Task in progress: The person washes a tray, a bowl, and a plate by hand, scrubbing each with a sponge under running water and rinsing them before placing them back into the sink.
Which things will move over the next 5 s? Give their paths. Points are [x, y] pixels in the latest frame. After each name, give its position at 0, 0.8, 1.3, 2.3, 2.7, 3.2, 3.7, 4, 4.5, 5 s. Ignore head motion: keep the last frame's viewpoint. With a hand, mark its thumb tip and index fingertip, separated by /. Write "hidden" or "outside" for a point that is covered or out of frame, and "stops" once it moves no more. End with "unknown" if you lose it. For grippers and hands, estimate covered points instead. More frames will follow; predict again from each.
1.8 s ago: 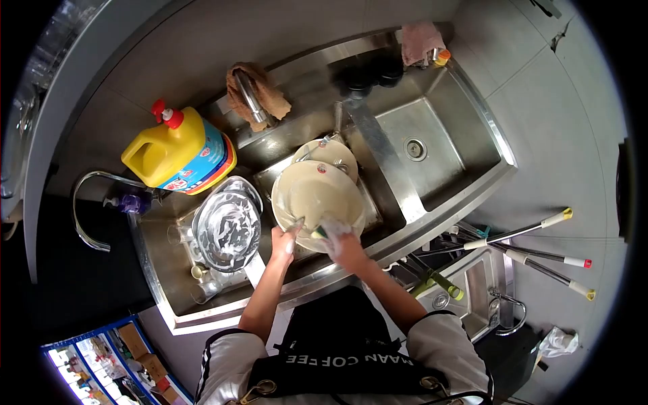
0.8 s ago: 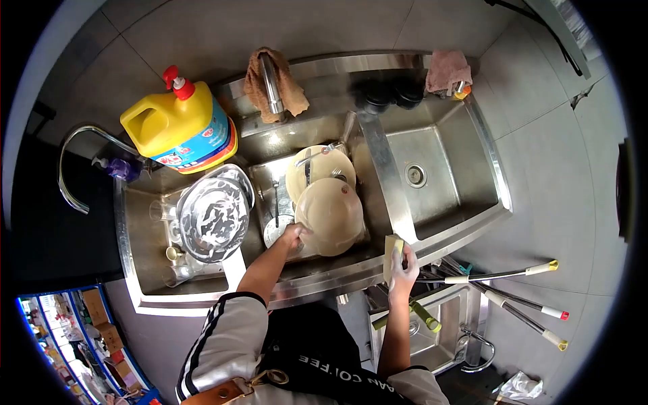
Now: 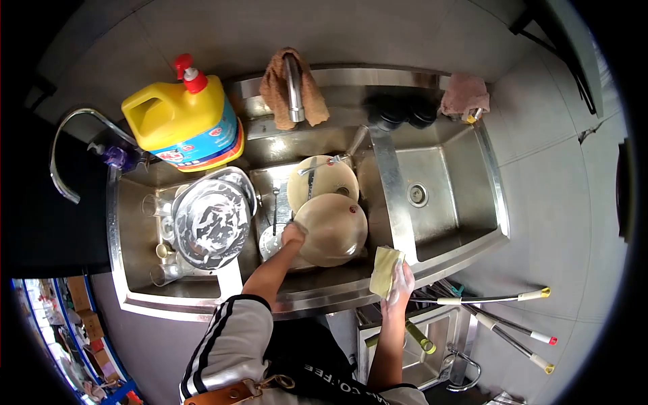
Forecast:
yellow and green sponge: [385, 271] [386, 256] [382, 255] [370, 245] [288, 206] [292, 209] [297, 217] [281, 213] [295, 234] [302, 216]
left hand: [301, 230]/[297, 230] [303, 116]/[292, 112] [310, 104]/[298, 99] [304, 130]/[306, 129] [273, 188]/[288, 191] [290, 198]/[292, 191] [292, 204]/[294, 201] [289, 218]/[279, 212] [289, 219]/[295, 220] [298, 213]/[300, 209]
right hand: [398, 262]/[395, 256] [401, 245]/[395, 240] [395, 244]/[390, 240] [384, 232]/[378, 225] [290, 202]/[287, 197] [296, 199]/[299, 199] [290, 191]/[286, 197] [286, 203]/[288, 206] [283, 187]/[284, 194] [307, 159]/[311, 158]

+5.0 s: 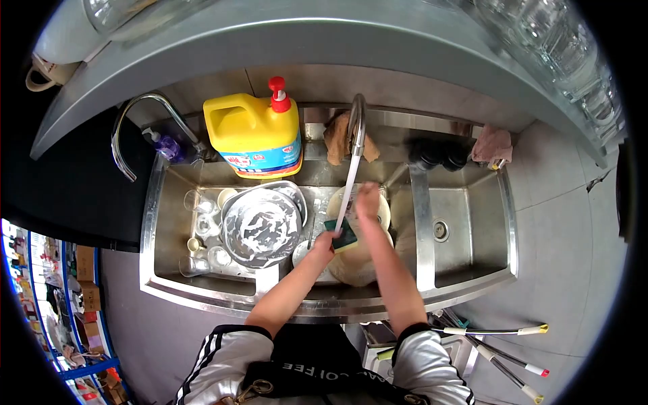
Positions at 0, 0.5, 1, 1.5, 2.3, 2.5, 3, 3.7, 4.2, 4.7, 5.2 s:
yellow and green sponge: [341, 234] [347, 226] [341, 220] [340, 231] [342, 238] [336, 237] [339, 235] [337, 208] [349, 198] [343, 186] [341, 193]
brown cloth: [349, 139] [352, 136] [448, 189] [428, 254] [409, 246] stops
left hand: [338, 231]/[340, 228] [350, 218]/[347, 213] [338, 210]/[343, 208] [336, 222]/[341, 219] [335, 226]/[337, 225] [331, 224]/[335, 224] [334, 222]/[338, 222] [336, 199]/[336, 200] [343, 176]/[340, 185] [347, 192]/[340, 180] [325, 225]/[326, 219]
right hand: [357, 185]/[359, 185] [379, 122]/[383, 120] [494, 194]/[490, 189] [430, 258]/[435, 252] [366, 145]/[363, 141] [366, 147]/[362, 142] [369, 150]/[365, 142] [345, 182]/[344, 177] [353, 190]/[356, 196] [354, 187]/[344, 194] [337, 182]/[332, 187]

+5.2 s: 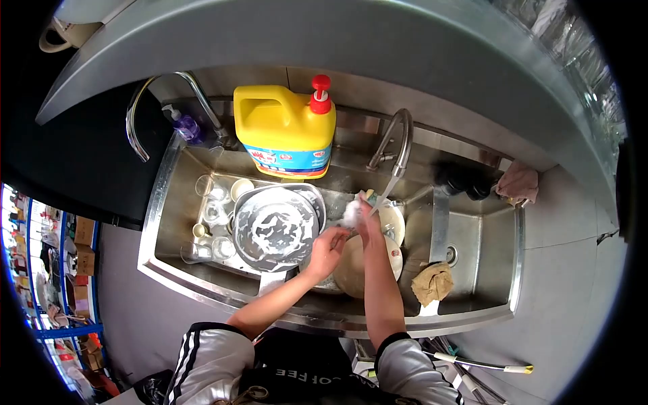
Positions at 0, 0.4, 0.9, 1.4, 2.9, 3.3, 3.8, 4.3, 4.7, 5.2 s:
yellow and green sponge: [362, 206] [356, 214] [359, 216] [366, 210] [375, 214] [372, 198] [365, 205] [382, 202] [370, 204] [354, 222]
left hand: [344, 238]/[346, 233] [336, 250]/[340, 247] [335, 256]/[340, 252] [355, 213]/[348, 204] [375, 186]/[372, 191] [363, 205]/[357, 196] [362, 197]/[362, 196] [391, 192]/[380, 194] [352, 201]/[356, 201] [323, 205]/[329, 203]
right hand: [360, 194]/[355, 197] [362, 187]/[355, 200] [366, 193]/[361, 204] [378, 203]/[369, 193] [385, 203]/[370, 197] [366, 191]/[362, 191] [378, 193]/[363, 192] [388, 203]/[380, 204] [390, 192]/[366, 187] [374, 207]/[359, 206]

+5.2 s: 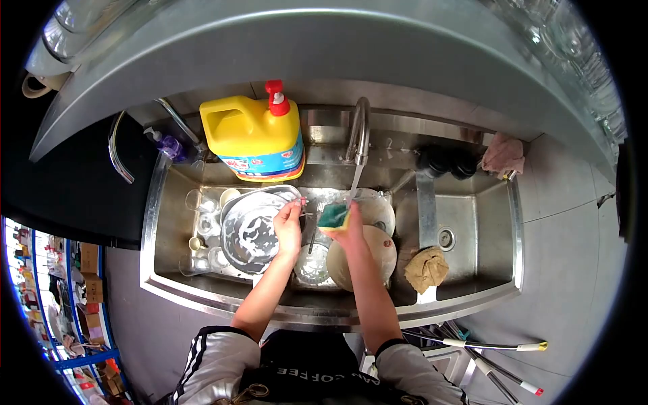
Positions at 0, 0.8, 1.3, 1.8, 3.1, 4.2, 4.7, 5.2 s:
yellow and green sponge: [334, 217] [342, 190] [347, 204] [352, 215] [382, 261] [383, 251] [352, 271] [352, 271]
left hand: [297, 203]/[304, 201] [295, 216]/[302, 215] [326, 210]/[332, 211] [346, 184]/[348, 182] [373, 142]/[371, 153] [352, 239]/[347, 236] [218, 270]/[220, 269] [186, 278]/[189, 281]
right hand: [351, 199]/[336, 200] [334, 177]/[333, 180] [357, 185]/[348, 193] [354, 208]/[352, 205] [394, 244]/[388, 243] [376, 240]/[390, 248] [389, 234]/[389, 230] [374, 142]/[373, 138]

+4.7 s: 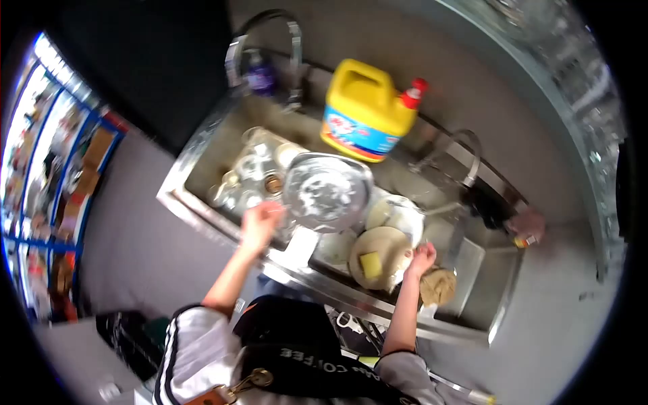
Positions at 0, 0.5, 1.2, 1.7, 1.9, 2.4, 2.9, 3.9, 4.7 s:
left hand: [282, 212]/[281, 211] [238, 206]/[239, 211] [289, 208]/[290, 211] [326, 217]/[325, 216] [315, 217]/[312, 216] [262, 190]/[261, 191] [187, 163]/[190, 164] [199, 161]/[202, 163] [199, 158]/[201, 161]
right hand: [427, 243]/[427, 241] [445, 166]/[444, 162] [441, 168]/[441, 165] [439, 163]/[440, 161] [439, 162]/[441, 162] [348, 175]/[348, 178] [292, 101]/[296, 106] [288, 105]/[292, 109] [278, 104]/[284, 108]

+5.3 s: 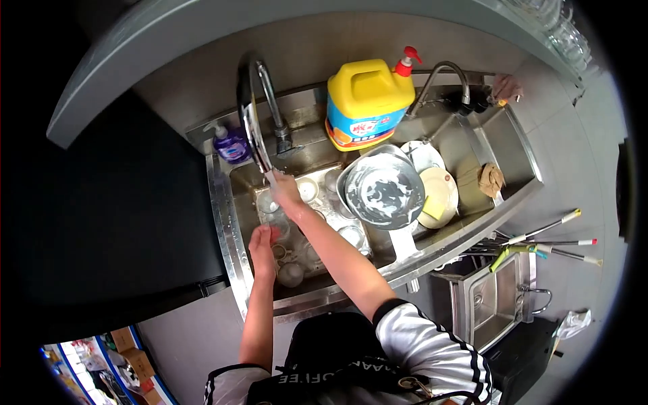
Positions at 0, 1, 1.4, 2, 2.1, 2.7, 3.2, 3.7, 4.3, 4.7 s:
round steel bowl: [385, 190] [386, 190] [404, 194] [283, 212] [277, 212] [301, 210] [310, 199] [272, 216] [264, 207] [282, 210]
left hand: [267, 227]/[274, 225] [356, 187]/[353, 185] [346, 185]/[345, 192] [267, 227]/[269, 222] [262, 228]/[263, 222] [306, 229]/[298, 206] [292, 187]/[287, 179] [268, 228]/[265, 218] [276, 232]/[269, 220] [259, 229]/[266, 222]
right hand: [272, 178]/[272, 186] [403, 211]/[403, 212] [421, 218]/[422, 213] [313, 217]/[319, 210] [308, 214]/[318, 205] [314, 205]/[308, 202] [328, 208]/[322, 202] [294, 204]/[304, 196] [272, 186]/[276, 178] [311, 190]/[308, 191]

